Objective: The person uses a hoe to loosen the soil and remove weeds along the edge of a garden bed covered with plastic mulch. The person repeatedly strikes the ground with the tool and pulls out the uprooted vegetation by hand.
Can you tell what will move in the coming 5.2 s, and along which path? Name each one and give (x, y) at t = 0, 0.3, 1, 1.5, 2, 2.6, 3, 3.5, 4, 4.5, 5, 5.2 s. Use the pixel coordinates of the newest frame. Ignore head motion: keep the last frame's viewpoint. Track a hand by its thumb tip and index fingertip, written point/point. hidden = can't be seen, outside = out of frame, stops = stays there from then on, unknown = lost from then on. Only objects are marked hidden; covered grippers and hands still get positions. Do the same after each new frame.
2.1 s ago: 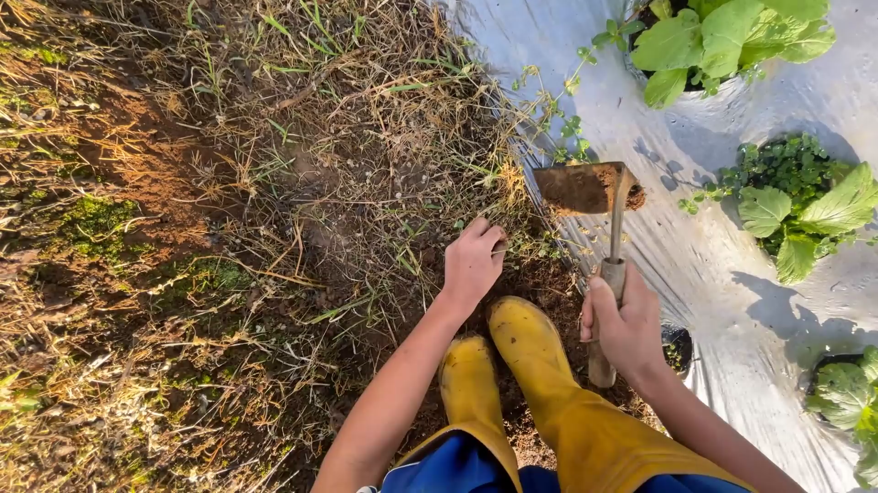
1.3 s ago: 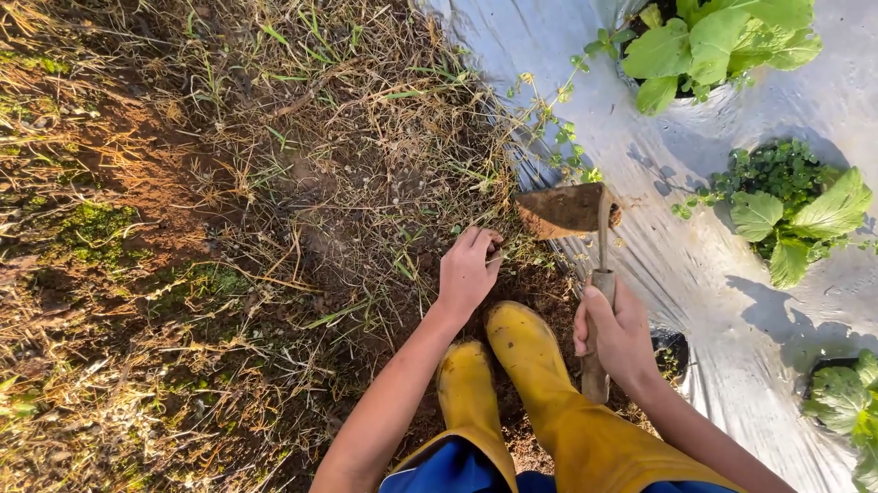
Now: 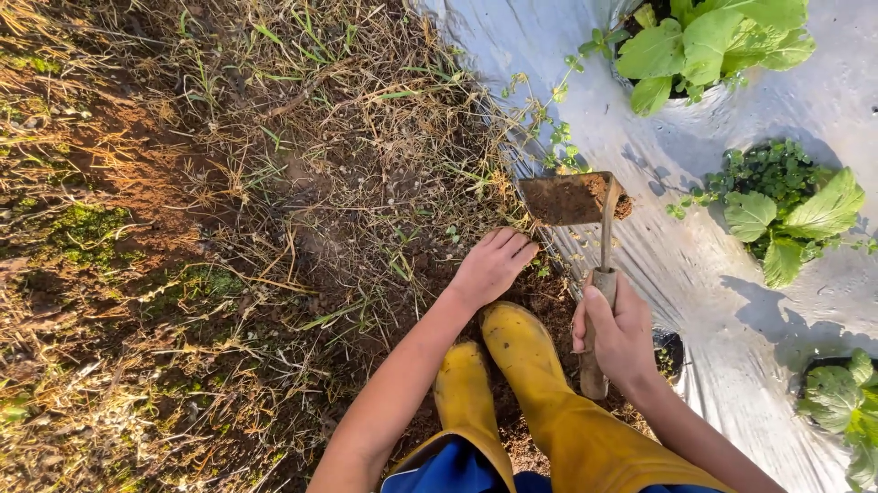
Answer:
small hand hoe with wooden handle: (605, 244) (616, 247) (567, 241) (577, 242) (585, 233) (564, 241) (578, 236) (568, 242) (558, 246) (566, 257) (581, 245) (562, 247)
left hand: (526, 255)/(531, 248) (521, 253)/(526, 254) (494, 251)/(496, 234) (486, 255)/(487, 250) (491, 262)/(491, 254) (487, 264)/(486, 252) (506, 276)/(504, 264) (512, 281)/(509, 268) (489, 264)/(485, 254) (481, 257)/(477, 245) (467, 250)/(464, 239) (465, 245)/(472, 231)
right hand: (594, 284)/(579, 305) (602, 285)/(586, 303) (563, 276)/(554, 298) (578, 276)/(561, 305) (583, 269)/(559, 288) (561, 276)/(545, 300) (570, 274)/(554, 293) (557, 276)/(557, 304) (567, 276)/(550, 302) (566, 288)/(553, 324) (584, 275)/(561, 302) (564, 277)/(547, 304)

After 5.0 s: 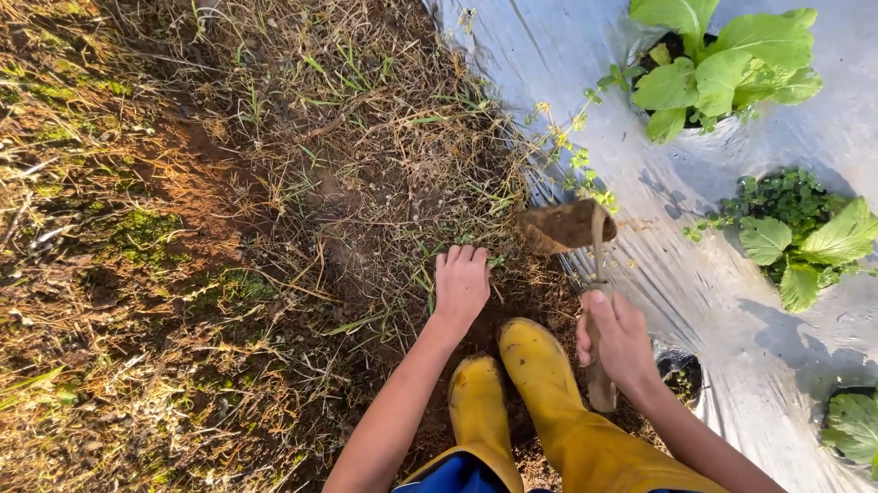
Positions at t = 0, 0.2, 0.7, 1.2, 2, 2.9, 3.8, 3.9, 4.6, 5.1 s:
small hand hoe with wooden handle: (598, 262) (580, 263) (603, 263) (596, 272) (588, 275) (571, 253) (593, 244) (562, 247) (570, 242) (542, 246)
left hand: (487, 266)/(484, 256) (486, 260)/(493, 247) (534, 280)/(537, 264) (532, 266)/(531, 266) (503, 270)/(500, 263) (510, 265)/(498, 238) (498, 255)/(495, 248) (498, 255)/(494, 249) (480, 256)/(475, 253) (478, 260)/(475, 257)
right hand: (601, 290)/(579, 316) (582, 292)/(565, 318) (604, 296)/(583, 319) (598, 300)/(581, 327) (587, 303)/(574, 332) (574, 283)/(554, 305) (584, 277)/(564, 296) (565, 276)/(552, 300) (558, 275)/(543, 303) (545, 277)/(531, 291)

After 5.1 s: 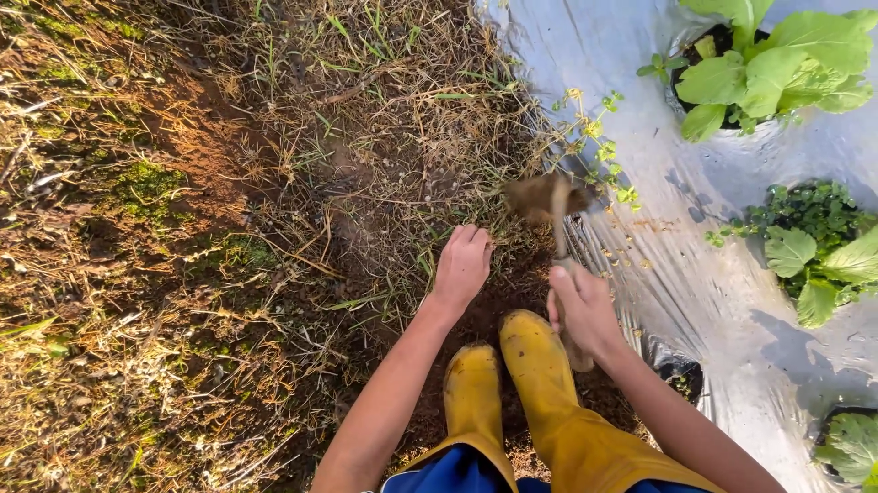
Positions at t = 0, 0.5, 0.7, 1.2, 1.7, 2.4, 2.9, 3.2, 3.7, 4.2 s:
small hand hoe with wooden handle: (560, 237) (556, 245) (564, 218) (519, 191) (519, 191) (536, 250) (529, 210) (523, 212) (532, 247) (537, 238)
left hand: (489, 247)/(486, 244) (479, 253)/(475, 251) (475, 254)/(471, 252) (478, 273)/(473, 270) (491, 277)/(485, 277) (496, 271)/(494, 275) (495, 264)/(493, 266) stops
right hand: (561, 270)/(543, 282) (563, 270)/(545, 295) (570, 240)/(547, 269) (521, 214)/(513, 244) (518, 213)/(512, 248) (539, 275)/(536, 315) (527, 232)/(526, 272) (523, 234)/(521, 274) (534, 270)/(529, 308) (535, 260)/(534, 299)

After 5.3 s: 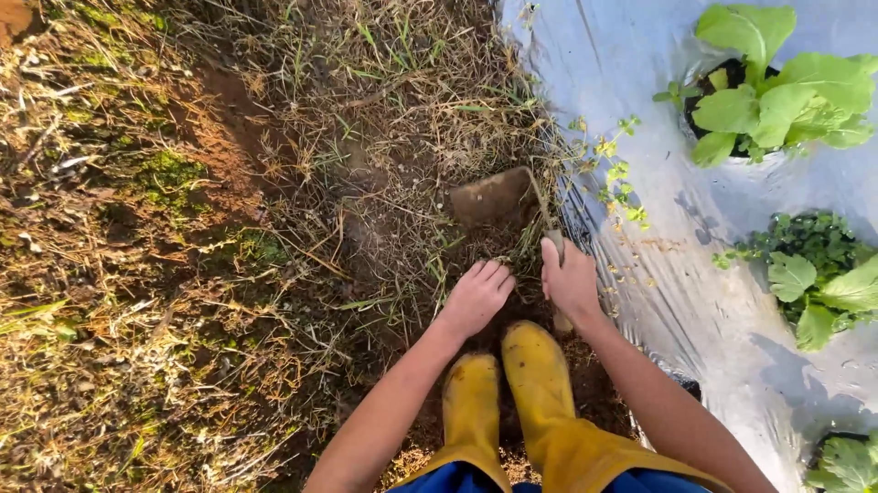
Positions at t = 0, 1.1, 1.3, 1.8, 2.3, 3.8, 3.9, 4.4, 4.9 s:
small hand hoe with wooden handle: (547, 219) (597, 265) (619, 275) (621, 280) (597, 264) (577, 238) (613, 225) (636, 237) (567, 237)
left hand: (509, 281)/(509, 282) (540, 276)/(529, 241) (540, 270)/(532, 240) (524, 266)/(518, 257) (517, 265)/(513, 258) (458, 260)/(471, 253) (490, 265)/(503, 261) (491, 268)/(491, 261) (490, 276)/(488, 268)
right hand: (545, 238)/(542, 275) (580, 301)/(580, 322) (593, 310)/(598, 327) (594, 312)/(595, 326) (579, 297)/(576, 318) (566, 265)/(553, 303) (595, 262)/(575, 287) (617, 267)/(600, 284) (564, 259)/(550, 281)

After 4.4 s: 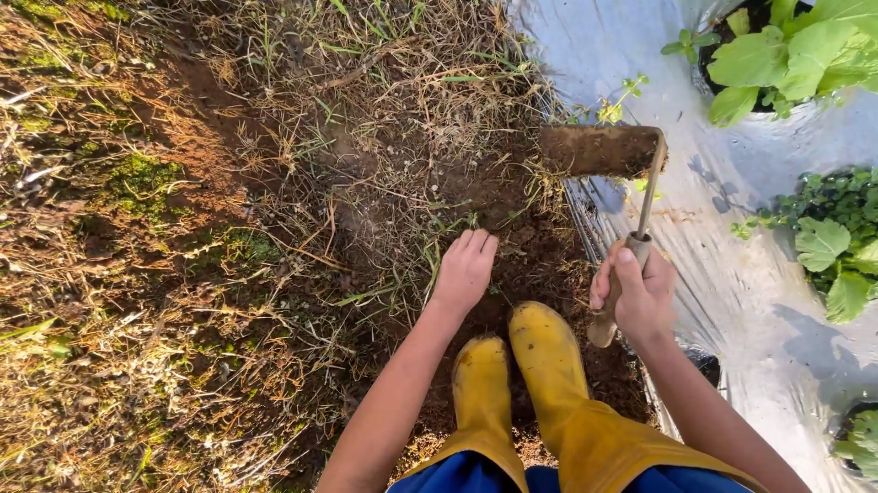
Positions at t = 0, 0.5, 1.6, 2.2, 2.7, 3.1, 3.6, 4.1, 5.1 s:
small hand hoe with wooden handle: (645, 214) (569, 216) (575, 251) (580, 238) (572, 216) (540, 237) (537, 238) (541, 209) (517, 218)
left hand: (492, 250)/(492, 243) (492, 259)/(489, 250) (493, 271)/(491, 267) (449, 276)/(445, 271) (431, 272)/(423, 268) (442, 249)/(445, 245) (428, 252)/(426, 237) (427, 261)/(422, 256) (422, 288)/(392, 258)
right hand: (623, 247)/(607, 266) (567, 241)/(552, 265) (581, 274)/(572, 301) (583, 262)/(565, 287) (574, 237)/(551, 261) (544, 257)/(528, 282) (542, 257)/(527, 282) (548, 224)/(526, 252) (528, 233)/(509, 263)

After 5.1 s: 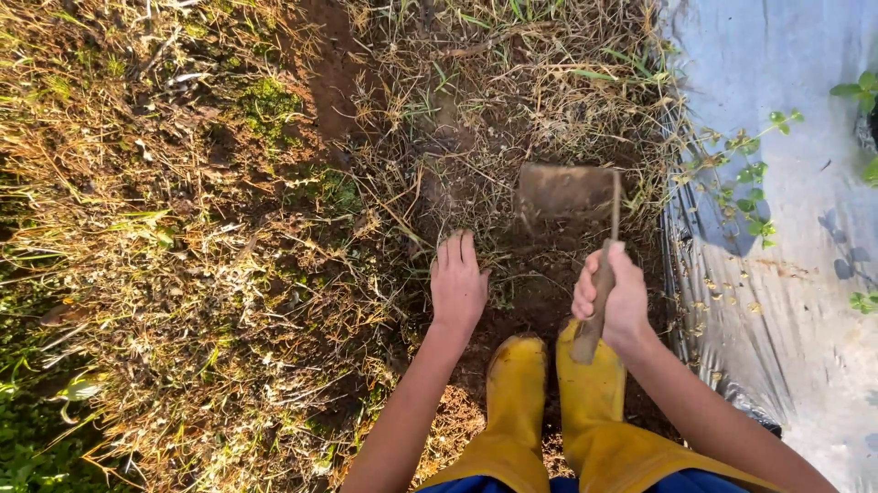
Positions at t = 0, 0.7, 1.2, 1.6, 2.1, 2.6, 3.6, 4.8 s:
small hand hoe with wooden handle: (615, 227) (609, 186) (608, 192) (577, 211) (531, 245) (526, 236) (510, 247) (591, 201)
left hand: (487, 272)/(468, 235) (477, 282)/(473, 276) (478, 298)/(449, 285) (472, 298)/(464, 298) (458, 278)/(456, 272) (469, 286)/(466, 290) (470, 295)/(467, 299) (479, 294)/(478, 291)
right hand: (621, 245)/(592, 270) (609, 203)/(576, 231) (611, 210)/(579, 237) (584, 225)/(558, 252) (538, 260)/(523, 291) (538, 249)/(520, 281) (527, 258)/(519, 295) (592, 217)/(568, 250)

